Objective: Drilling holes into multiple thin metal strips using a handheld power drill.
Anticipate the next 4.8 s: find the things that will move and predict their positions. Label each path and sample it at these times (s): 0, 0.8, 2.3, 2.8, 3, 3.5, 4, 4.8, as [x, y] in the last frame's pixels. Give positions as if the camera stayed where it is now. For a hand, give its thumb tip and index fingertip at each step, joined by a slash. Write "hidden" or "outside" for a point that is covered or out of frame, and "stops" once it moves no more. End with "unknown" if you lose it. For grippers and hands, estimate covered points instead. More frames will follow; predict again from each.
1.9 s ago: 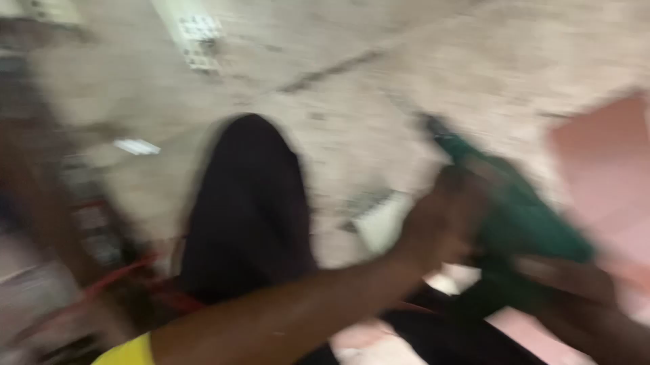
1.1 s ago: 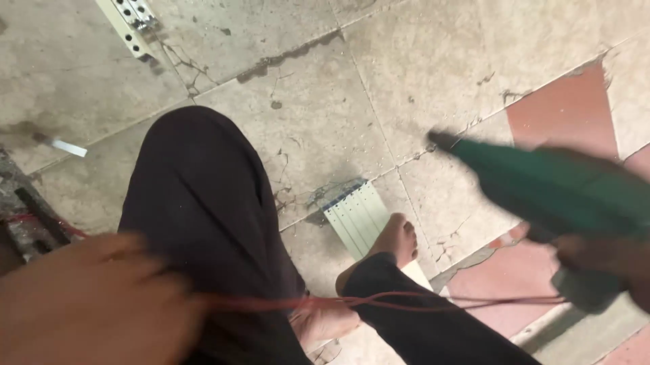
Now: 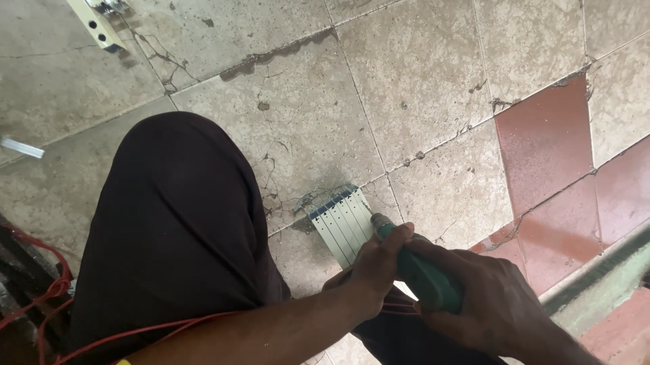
green power drill: [420, 271] [421, 269] [424, 267] [424, 263] [426, 259] stops
left hand: [406, 227]/[413, 239] [400, 222]/[405, 241] [399, 221]/[413, 245] [397, 218]/[415, 241] stops
right hand: [429, 317]/[412, 238] [422, 304]/[417, 237] [418, 306]/[418, 239] [414, 301]/[417, 234] [416, 297]/[418, 232] [416, 294]/[421, 232] [416, 294]/[421, 232] [419, 298]/[420, 230]

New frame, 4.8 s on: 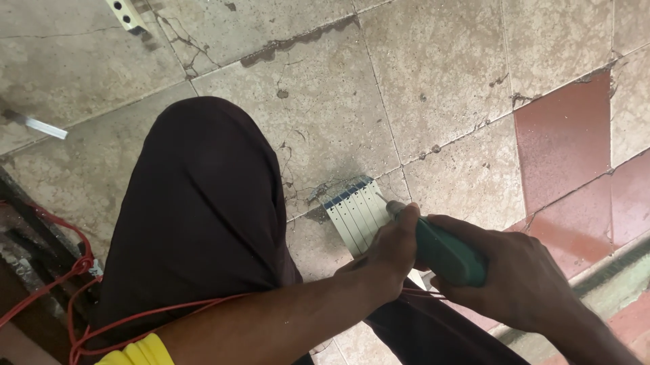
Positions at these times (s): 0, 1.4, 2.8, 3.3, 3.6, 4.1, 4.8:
green power drill: [439, 248] [439, 240] [438, 236] [441, 236] [434, 232] [424, 233] [422, 237]
left hand: [409, 205]/[426, 229] [412, 200]/[428, 237] [411, 197]/[426, 229] [415, 196]/[428, 231] [408, 194]/[424, 226] [398, 197]/[411, 225] [399, 200]/[412, 224]
right hand: [432, 288]/[434, 221] [433, 276]/[434, 215] [433, 273]/[434, 206] [433, 271]/[437, 205] [430, 266]/[431, 200] [430, 270]/[426, 210] [433, 278]/[427, 215]

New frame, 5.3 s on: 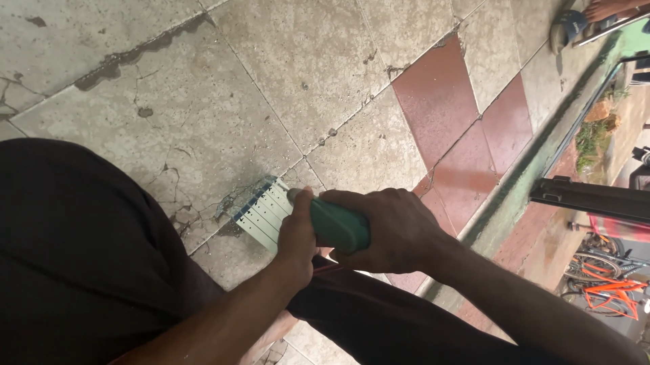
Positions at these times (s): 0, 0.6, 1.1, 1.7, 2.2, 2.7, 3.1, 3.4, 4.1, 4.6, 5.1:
green power drill: [331, 223] [341, 220] [347, 238] [339, 237] [339, 239] [338, 240] [338, 240] [339, 239] [339, 237] stops
left hand: [306, 191]/[328, 211] [311, 188]/[337, 209] [310, 204]/[333, 217] [307, 203]/[333, 218] [308, 205]/[333, 221] [307, 205]/[332, 219] [308, 205]/[333, 222] [308, 204]/[335, 223] [305, 203]/[332, 220] [305, 202]/[333, 219] [302, 199]/[328, 215]
right hand: [339, 265]/[319, 199] [337, 264]/[323, 193] [345, 279]/[330, 211] [338, 277]/[326, 214] [336, 286]/[328, 219] [333, 288]/[324, 215] [330, 291]/[323, 217] [331, 290]/[324, 215] [331, 285]/[324, 213] [331, 281]/[321, 209] [337, 276]/[325, 207]

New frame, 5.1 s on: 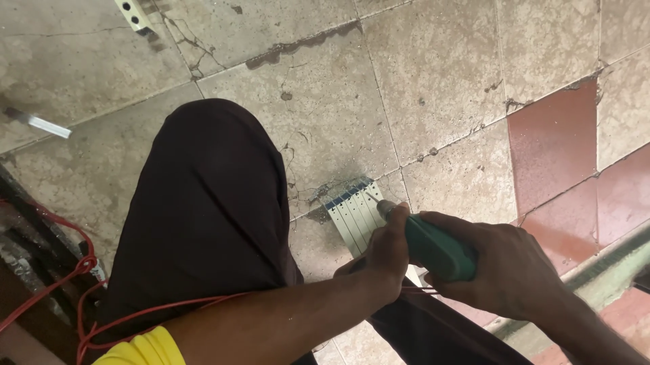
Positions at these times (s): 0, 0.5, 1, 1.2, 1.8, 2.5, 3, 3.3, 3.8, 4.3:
green power drill: [431, 245] [424, 240] [426, 239] [425, 238] [424, 240] [423, 241] [425, 239] [425, 237] [437, 246] [433, 260]
left hand: [399, 205]/[413, 227] [395, 204]/[418, 230] [395, 202]/[418, 229] [396, 201]/[418, 228] [395, 203]/[417, 230] [393, 202]/[417, 231] [393, 201]/[418, 230] [393, 200]/[414, 228] [406, 204]/[424, 227] [410, 219]/[418, 229]
right hand: [427, 285]/[424, 218] [425, 278]/[421, 215] [425, 278]/[421, 216] [425, 277]/[421, 215] [422, 280]/[422, 216] [421, 279]/[421, 216] [422, 280]/[420, 214] [422, 276]/[420, 212] [435, 290]/[423, 215] [440, 302]/[419, 232]

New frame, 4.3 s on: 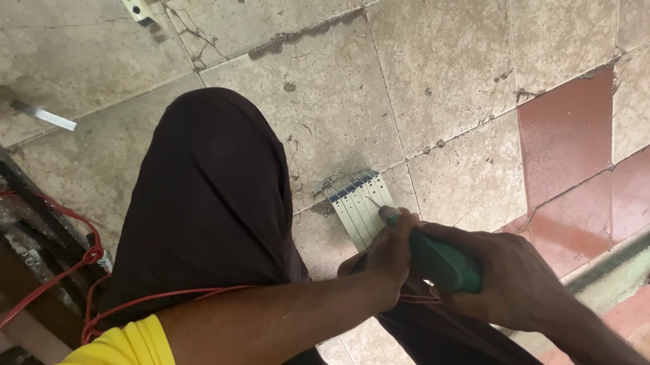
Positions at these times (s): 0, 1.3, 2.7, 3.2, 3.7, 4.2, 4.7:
left hand: [411, 213]/[420, 224] [406, 214]/[418, 230] [406, 213]/[422, 228] [406, 212]/[420, 232] [402, 211]/[417, 222] [401, 207]/[418, 231] [396, 208]/[415, 228]
right hand: [440, 298]/[420, 226] [430, 295]/[418, 225] [429, 299]/[419, 226] [430, 293]/[417, 221] [435, 296]/[416, 224] [436, 289]/[416, 219] [427, 288]/[410, 222]

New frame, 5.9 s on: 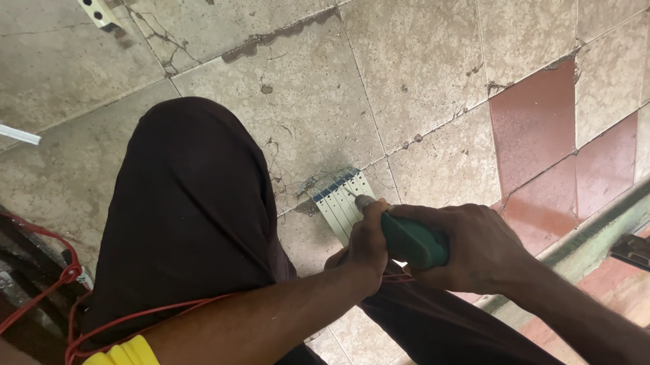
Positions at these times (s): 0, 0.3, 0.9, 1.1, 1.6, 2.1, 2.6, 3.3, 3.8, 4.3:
green power drill: [406, 237] [406, 239] [391, 239] [386, 242] [428, 273] [425, 261] [421, 260] [419, 254] [421, 257] [412, 261]
left hand: [377, 201]/[398, 217] [378, 203]/[400, 217] [360, 199]/[391, 204] [372, 215]/[379, 208] [393, 226]/[407, 239] [399, 216]/[409, 212] [394, 216]/[407, 214] [391, 209]/[409, 227] [394, 211]/[412, 229] [380, 219]/[403, 228]
right hand: [413, 279]/[392, 214] [414, 282]/[393, 213] [404, 287]/[388, 218] [412, 295]/[398, 221] [459, 324]/[415, 245] [442, 310]/[409, 229] [436, 306]/[403, 229] [426, 295]/[404, 226] stops

